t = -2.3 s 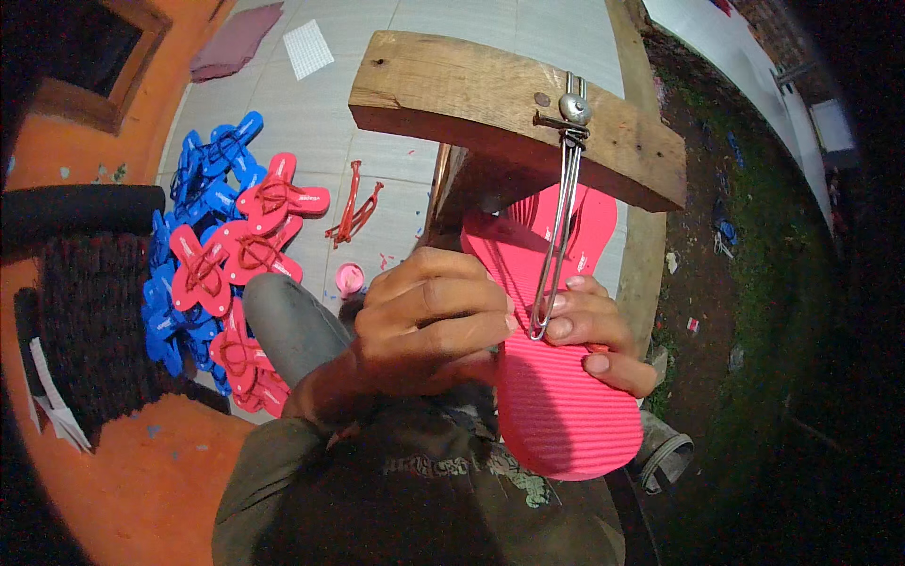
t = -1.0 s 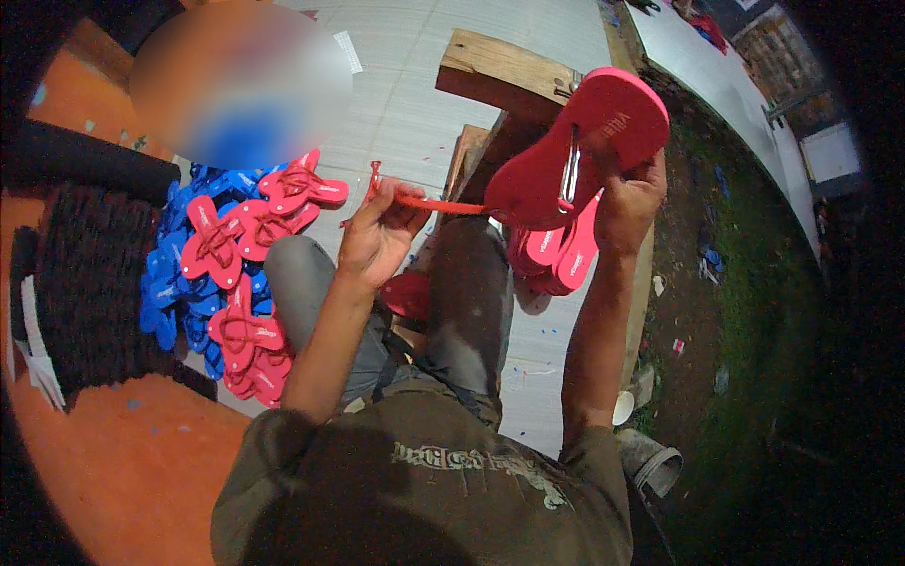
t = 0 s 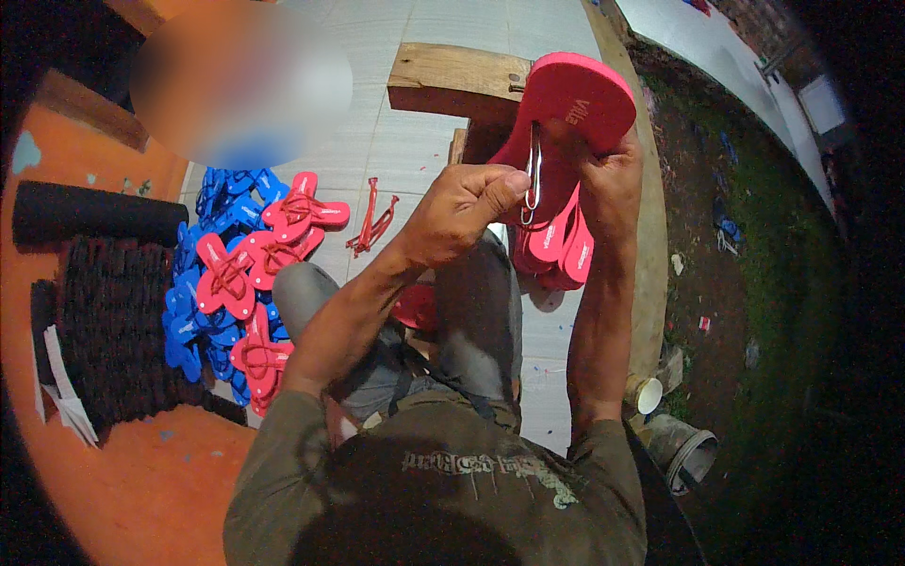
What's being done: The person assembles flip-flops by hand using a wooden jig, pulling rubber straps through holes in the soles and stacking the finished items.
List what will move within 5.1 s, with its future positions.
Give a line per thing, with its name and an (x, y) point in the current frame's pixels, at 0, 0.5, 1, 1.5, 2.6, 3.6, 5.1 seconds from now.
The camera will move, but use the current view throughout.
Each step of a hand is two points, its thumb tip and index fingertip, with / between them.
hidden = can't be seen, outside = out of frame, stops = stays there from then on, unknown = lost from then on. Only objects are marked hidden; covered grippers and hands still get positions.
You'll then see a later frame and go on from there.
pink flip-flop with red strap: (563, 134) (557, 173) (506, 308) (478, 293) (335, 267) (376, 322) (209, 288)
pink flip-flop with red strap: (416, 306) (416, 306) (416, 306) hidden (452, 305) (331, 289) (219, 303)
left hand: (521, 174)/(529, 207) (536, 123)/(528, 127) (472, 318)/(479, 291) (401, 310)/(413, 292) (232, 271)/(242, 254) (269, 314)/(282, 293) (358, 200)/(348, 202)
right hand: (552, 128)/(565, 95) (553, 171)/(564, 135) (510, 326)/(509, 298) (545, 285)/(530, 262) (458, 261)/(473, 239) (513, 301)/(525, 274) (494, 298)/(497, 295)

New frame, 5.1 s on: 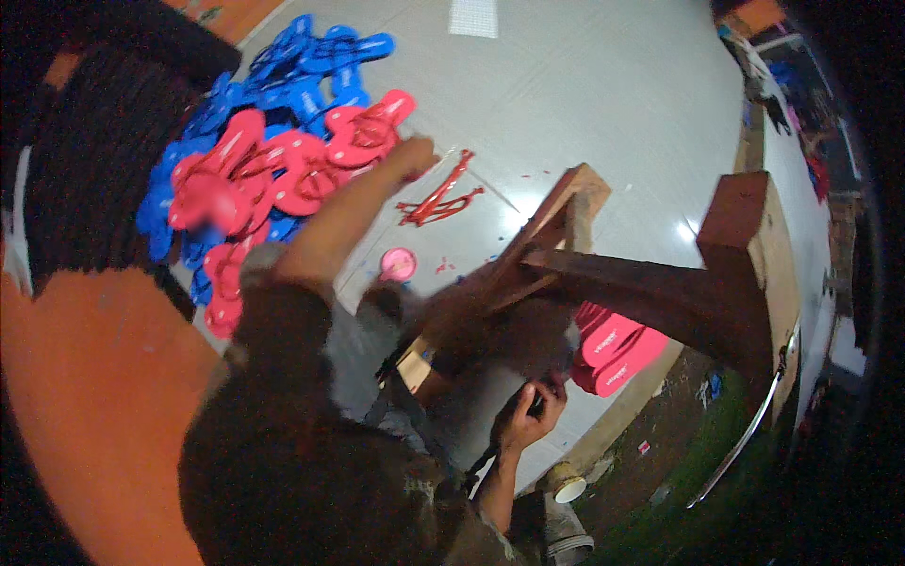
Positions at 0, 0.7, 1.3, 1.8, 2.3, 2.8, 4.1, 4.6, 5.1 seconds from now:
red rubber strap: hidden (424, 128) (408, 211) (460, 211) (484, 304) (487, 281) (496, 271) (493, 267) (485, 284)
red rubber strap: hidden (425, 161) (350, 161) (452, 226) (454, 334) (450, 330) (490, 285) (490, 281) (478, 304)
red rubber straps: (440, 198) (429, 204) hidden hidden (466, 236) stops
stack of pink flip-flops: (226, 280) (226, 280) (226, 280) (226, 280) (226, 280) (218, 271) (248, 291) (248, 291) (254, 308)
left hand: (441, 165)/(427, 157) (424, 123)/(430, 135) (238, 77)/(243, 87) (433, 256)/(428, 245) (272, 332)/(258, 328) (201, 267)/(214, 276) (333, 356)/(327, 351) (314, 373)/(311, 373) (236, 291)/(256, 294)
right hand: (532, 388)/(536, 384) (501, 341)/(517, 325) (458, 270)/(454, 268) (477, 225)/(443, 214) (491, 281)/(485, 278) (473, 282)/(469, 280) (472, 289)/(471, 283) (471, 292)/(478, 278) (495, 319)/(480, 303)

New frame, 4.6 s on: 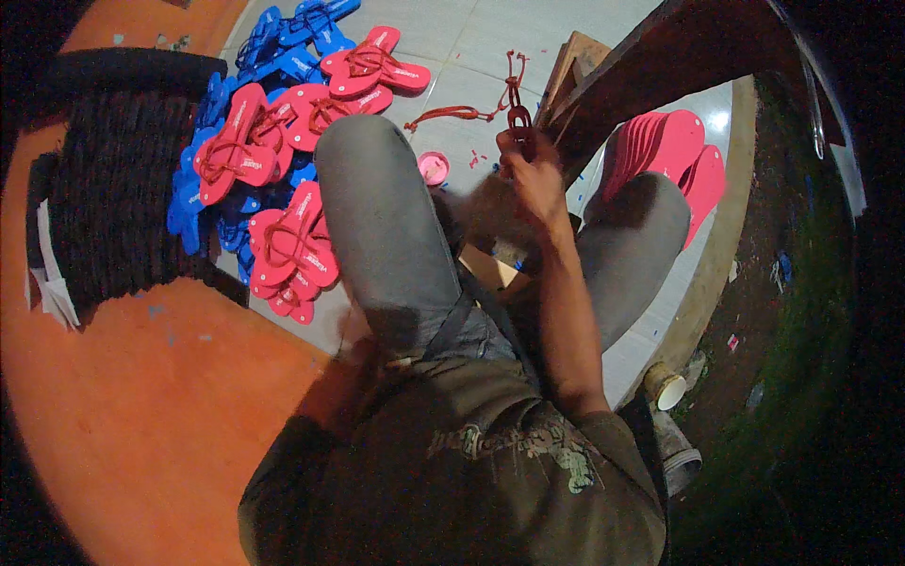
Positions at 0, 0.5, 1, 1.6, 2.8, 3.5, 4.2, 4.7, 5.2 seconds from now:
pink flip-flop sole: (676, 146) (676, 146) (676, 146) (676, 146) (676, 146) (676, 146) (686, 173) (629, 206) (755, 205)
red rubber strap: (519, 125) (527, 127) (615, 163) (692, 375) (578, 185) (598, 266) (616, 276) stops
red rubber strap: (520, 139) (518, 151) (531, 128) outside (534, 189) (554, 270) (569, 295) stops
left hand: (380, 316)/(377, 319) (270, 222)/(293, 225) (536, 143)/(540, 133) (553, 10)/(540, 11) (564, 150)/(563, 179) (563, 246)/(544, 254) (507, 210)/(509, 201) (654, 174)/(615, 154) (707, 251)/(734, 204)
right hand: (501, 139)/(505, 132) (528, 138)/(510, 136) (592, 185)/(579, 172) (660, 363)/(645, 378) (627, 142)/(585, 131) (612, 206)/(593, 216) (676, 181)/(678, 202) (589, 261)/(647, 226) (762, 269)/(781, 229)

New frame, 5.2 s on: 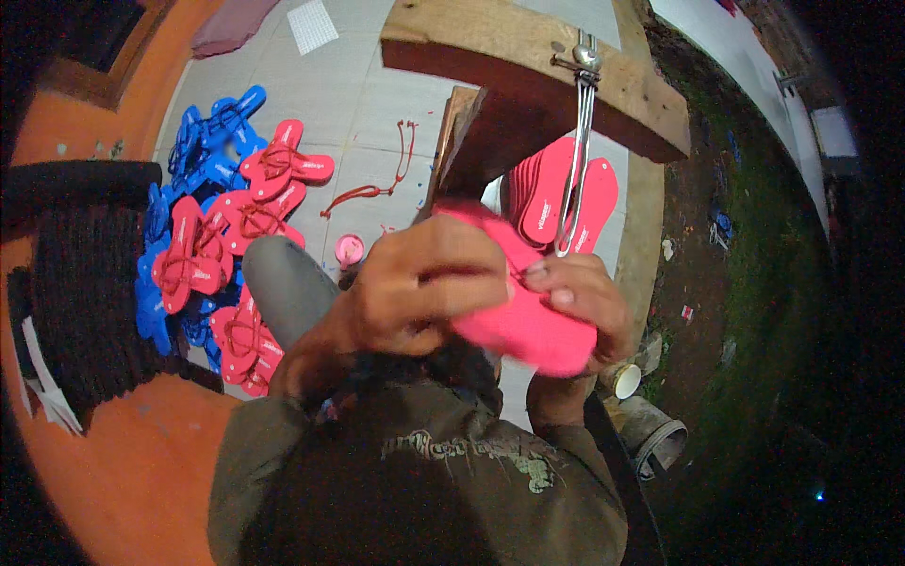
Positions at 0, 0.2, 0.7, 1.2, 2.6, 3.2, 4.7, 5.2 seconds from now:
pink flip-flop sole: (512, 290) (526, 258) (554, 103) (513, 87) stops
pink flip-flop sole: (594, 205) (594, 205) (594, 205) (601, 207) (582, 135) (558, 133) stops
red rubber strap: (472, 333) (472, 333) (472, 333) (472, 333) (472, 333) (477, 350) (570, 323) (602, 235)
left hand: (486, 327)/(495, 293) (493, 311)/(520, 283) (540, 118)/(494, 36) (439, 252)/(416, 226) (495, 119)/(416, 91) (430, 259)/(426, 243) (438, 296)/(414, 244) (438, 324)/(421, 276)
right hand: (535, 330)/(553, 293) (570, 330)/(578, 288) (581, 113)/(689, 118) (582, 225)/(616, 229) (623, 167)/(702, 184) (509, 316)/(515, 316) (565, 233)/(538, 242) (636, 160)/(664, 107)

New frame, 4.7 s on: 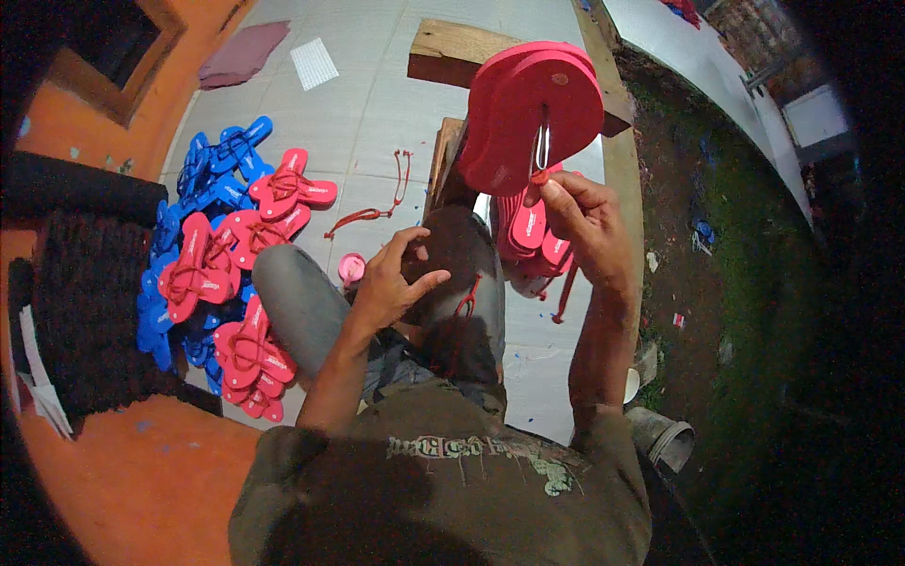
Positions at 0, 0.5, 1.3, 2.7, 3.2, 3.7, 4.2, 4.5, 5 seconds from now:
pink flip-flop sole: (534, 125) (535, 123) (534, 143) (514, 274) (509, 264) (490, 275) (506, 232) (546, 118) (521, 115)
red rubber strap: (563, 248) (575, 181) (576, 225) (491, 338) hidden hidden hidden (446, 254) (454, 235)
left hand: (446, 277)/(423, 233) (447, 301)/(430, 259) (544, 85)/(540, 83) (489, 225)/(474, 210) (461, 253)/(458, 258) (482, 288)/(490, 254) (509, 215)/(520, 192) (540, 136)/(505, 79) (459, 212)/(458, 205)
right hand: (547, 182)/(529, 198) (588, 119)/(603, 85) (566, 116)/(558, 100) (462, 254)/(472, 231) (475, 278)/(477, 249) (517, 273)/(527, 250) (535, 223)/(555, 195) (571, 134)/(577, 145) (462, 230)/(469, 218)

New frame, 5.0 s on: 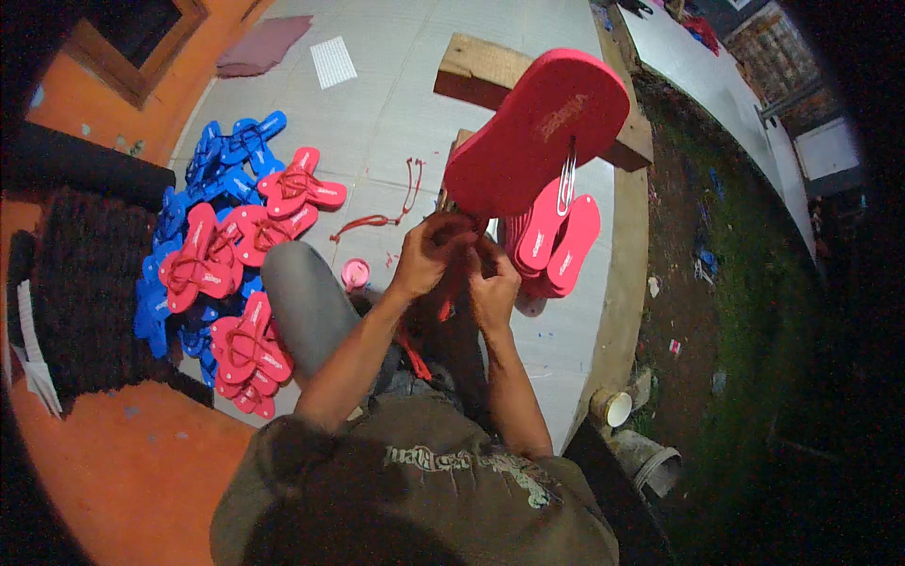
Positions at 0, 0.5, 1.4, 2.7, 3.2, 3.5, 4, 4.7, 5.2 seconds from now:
pink flip-flop sole: (537, 134) (537, 134) (537, 134) (556, 141) (553, 141) (546, 142) (537, 153) (533, 264) (550, 303)
red rubber strap: (461, 255) (486, 285) (518, 294) (541, 195) (555, 213) (543, 215) (536, 212) (506, 324) (487, 264)
left hand: (468, 234)/(467, 226) (458, 261)/(459, 260) (517, 283)/(521, 265) (597, 121)/(559, 89) (606, 119)/(571, 95) (596, 114)/(566, 96) (575, 111)/(575, 110) (502, 274)/(516, 242) (542, 251)/(540, 223)
right hand: (469, 251)/(477, 239) (490, 315)/(488, 301) (500, 301)/(555, 264) (542, 187)/(541, 191) (574, 238)/(541, 215) (567, 208)/(540, 222) (595, 143)/(589, 134) (549, 281)/(553, 253) (565, 268)/(585, 251)

